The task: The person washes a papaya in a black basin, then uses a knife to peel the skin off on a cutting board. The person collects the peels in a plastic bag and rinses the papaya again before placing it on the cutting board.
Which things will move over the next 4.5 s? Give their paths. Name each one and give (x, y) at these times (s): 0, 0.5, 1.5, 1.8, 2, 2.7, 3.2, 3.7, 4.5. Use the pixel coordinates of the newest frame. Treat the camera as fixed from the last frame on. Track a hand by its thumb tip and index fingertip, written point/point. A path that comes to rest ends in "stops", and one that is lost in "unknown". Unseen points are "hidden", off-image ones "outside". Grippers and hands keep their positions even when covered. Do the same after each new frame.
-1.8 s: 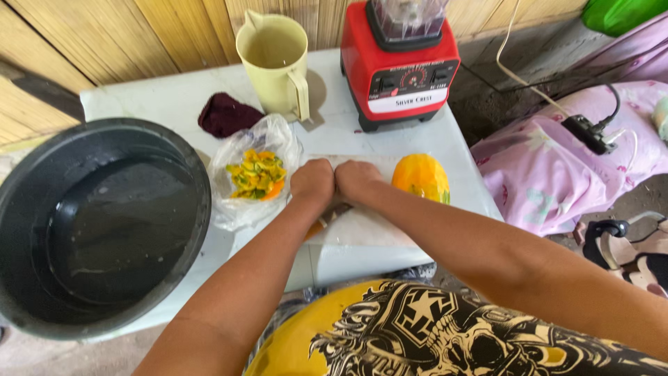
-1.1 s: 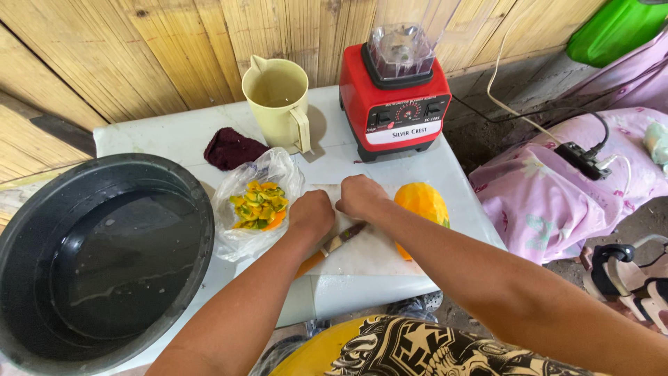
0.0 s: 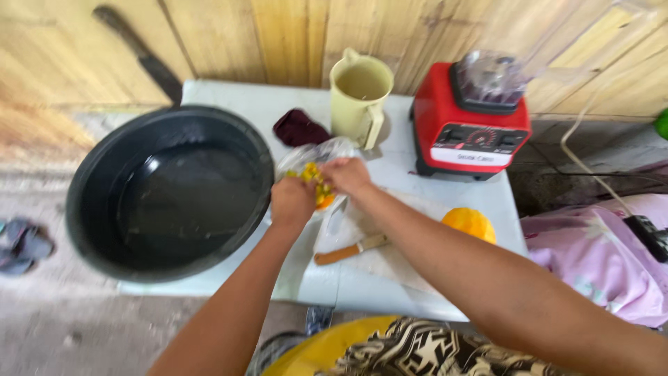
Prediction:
partly peeled orange papaya: (470, 227) (470, 227) (470, 227) (470, 227) (470, 227) (470, 227) (442, 219) (363, 188) (227, 191)
left hand: (314, 183)/(305, 192) (277, 158)/(271, 164) (225, 152)/(224, 153) (201, 165)/(195, 168) (215, 179)/(196, 171) (391, 194)/(384, 202) (420, 201)/(417, 198) (346, 173)/(342, 167) (203, 167)/(218, 176)
right hand: (322, 169)/(325, 173) (297, 147)/(299, 150) (220, 144)/(194, 176) (210, 169)/(200, 176) (218, 174)/(216, 168) (415, 191)/(426, 180) (435, 209)/(451, 212) (355, 190)/(368, 170) (239, 212)/(264, 164)

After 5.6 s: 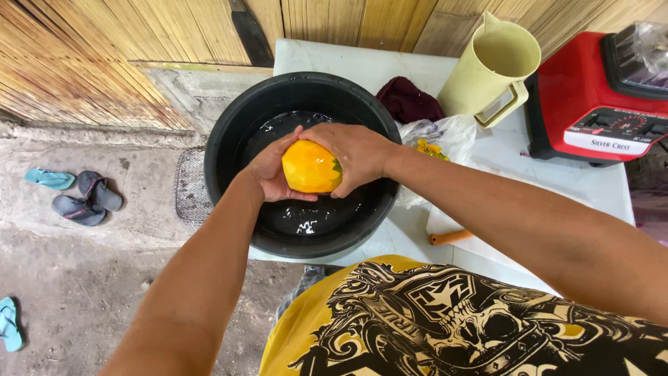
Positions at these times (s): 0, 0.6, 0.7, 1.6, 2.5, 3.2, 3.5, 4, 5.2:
partly peeled orange papaya: (311, 167) (333, 145) (334, 145) (343, 162) (583, 205) (577, 212) (576, 213) (576, 210) (579, 217)
knife with orange-brown handle: (453, 237) (453, 237) (453, 237) (453, 237) (451, 200) (453, 168) (470, 169) (474, 170) (488, 172)
left hand: (299, 126)/(324, 147) (326, 140)/(311, 129) (324, 135)/(313, 128) (297, 111)/(300, 125) (429, 202)/(421, 195) (429, 175)/(426, 171) (463, 181)/(448, 173) (457, 192)/(453, 176) (469, 178)/(448, 194)
right hand: (336, 196)/(304, 135) (352, 120)/(333, 131) (357, 120)/(335, 129) (322, 167)/(361, 122) (498, 206)/(533, 170) (494, 211)/(526, 169) (490, 211)/(524, 170) (486, 205)/(512, 164) (492, 203)/(514, 159)

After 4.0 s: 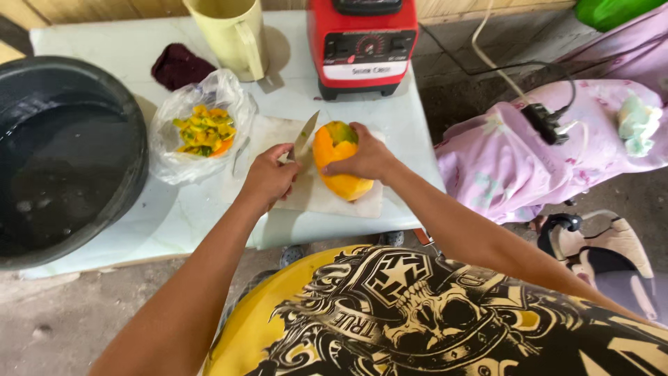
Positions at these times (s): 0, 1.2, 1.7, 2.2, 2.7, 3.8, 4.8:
partly peeled orange papaya: (341, 160) (340, 163) (332, 166) (336, 175) (330, 178) (329, 174) (337, 168)
knife with orange-brown handle: (301, 141) (310, 142) (314, 163) (317, 166) (295, 154) (309, 165) (276, 154)
left hand: (300, 166)/(299, 150) (306, 150)/(302, 170) (310, 168)/(298, 183) (313, 173)/(300, 183) (295, 161)/(283, 173) (307, 171)/(291, 183) (302, 177)/(252, 159)
right hand: (328, 172)/(356, 124) (323, 170)/(351, 120) (313, 181)/(348, 127) (321, 182)/(330, 145) (317, 189)/(335, 140) (312, 181)/(339, 138) (324, 170)/(344, 134)

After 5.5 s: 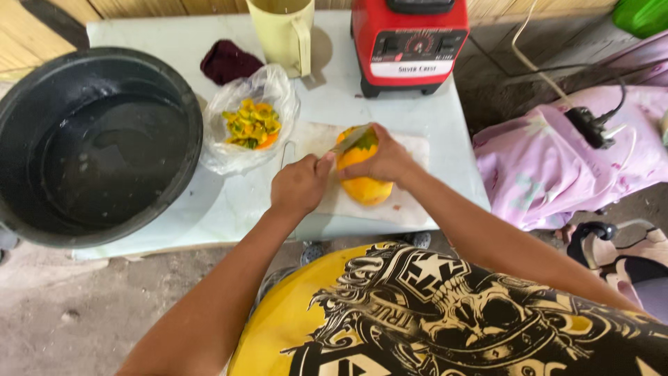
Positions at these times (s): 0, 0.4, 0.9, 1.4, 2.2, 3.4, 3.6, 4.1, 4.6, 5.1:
partly peeled orange papaya: (363, 166) (363, 163) (362, 163) (359, 163) (357, 164) (349, 157) (329, 163) (329, 163) (329, 163) (329, 156)
knife with orange-brown handle: (343, 145) (358, 152) (360, 144) (350, 120) (359, 125) (326, 82) (313, 76) (307, 98) (301, 98) (221, 92)
left hand: (329, 158)/(317, 176) (343, 164)/(324, 180) (348, 157)/(326, 171) (341, 122)/(324, 144) (344, 134)/(326, 160) (322, 106)/(308, 107) (308, 102)/(304, 103) (317, 100)/(305, 102) (311, 99)/(299, 101) (244, 112)/(236, 108)
right hand: (344, 177)/(377, 125) (341, 173)/(370, 138) (341, 175)/(371, 138) (339, 180)/(374, 134) (335, 176)/(371, 139) (369, 161)/(401, 112) (390, 146)/(416, 108) (428, 101)/(452, 74) (398, 109)/(414, 68) (317, 182)/(335, 124)

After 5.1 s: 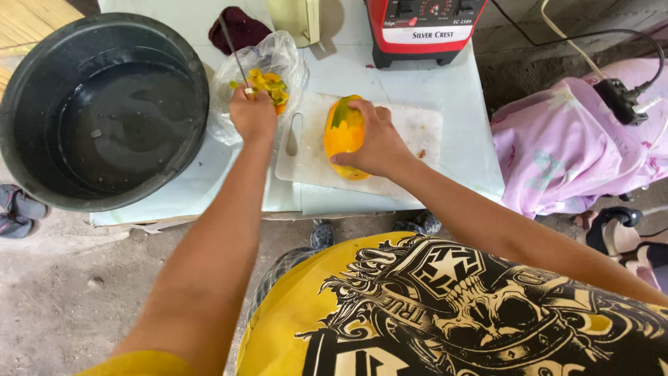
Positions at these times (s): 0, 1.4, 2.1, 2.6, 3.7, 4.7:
partly peeled orange papaya: (348, 137) (379, 144) (377, 144) (380, 142) (373, 142) (372, 146)
knife with orange-brown handle: (239, 68) (374, 134) (374, 123) (368, 128) (369, 115) (358, 132)
left hand: (262, 90)/(254, 85) (358, 144)/(338, 158) (358, 128)/(345, 148) (352, 140)/(334, 154) (356, 128)/(338, 146) (344, 146)/(328, 164)
right hand: (335, 163)/(356, 103) (361, 151)/(395, 110) (357, 149)/(396, 121) (365, 147)/(393, 109) (350, 148)/(391, 114) (351, 157)/(385, 111)

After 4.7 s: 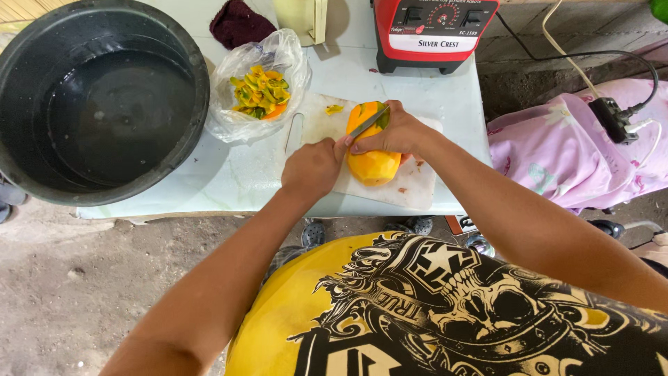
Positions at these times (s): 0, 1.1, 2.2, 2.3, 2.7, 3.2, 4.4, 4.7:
knife with orange-brown handle: (362, 127) (376, 97) (338, 77) (349, 74) (357, 74) (302, 52) (366, 126) (371, 133)
yellow-green papaya peel bits: (334, 109) (334, 109) (334, 109) (344, 94) (347, 87) (307, 73) hidden hidden
left hand: (348, 140)/(330, 158) (364, 100)/(348, 124) (333, 106)/(324, 98) (339, 106)/(335, 88) (341, 96)/(338, 90) (304, 84)/(298, 79) (350, 139)/(341, 159) (352, 144)/(339, 162)
right hand: (355, 152)/(388, 108) (343, 152)/(390, 113) (353, 145)/(399, 102) (355, 143)/(401, 102) (355, 142)/(399, 103) (356, 146)/(399, 103) (357, 150)/(395, 111) (355, 150)/(401, 115)

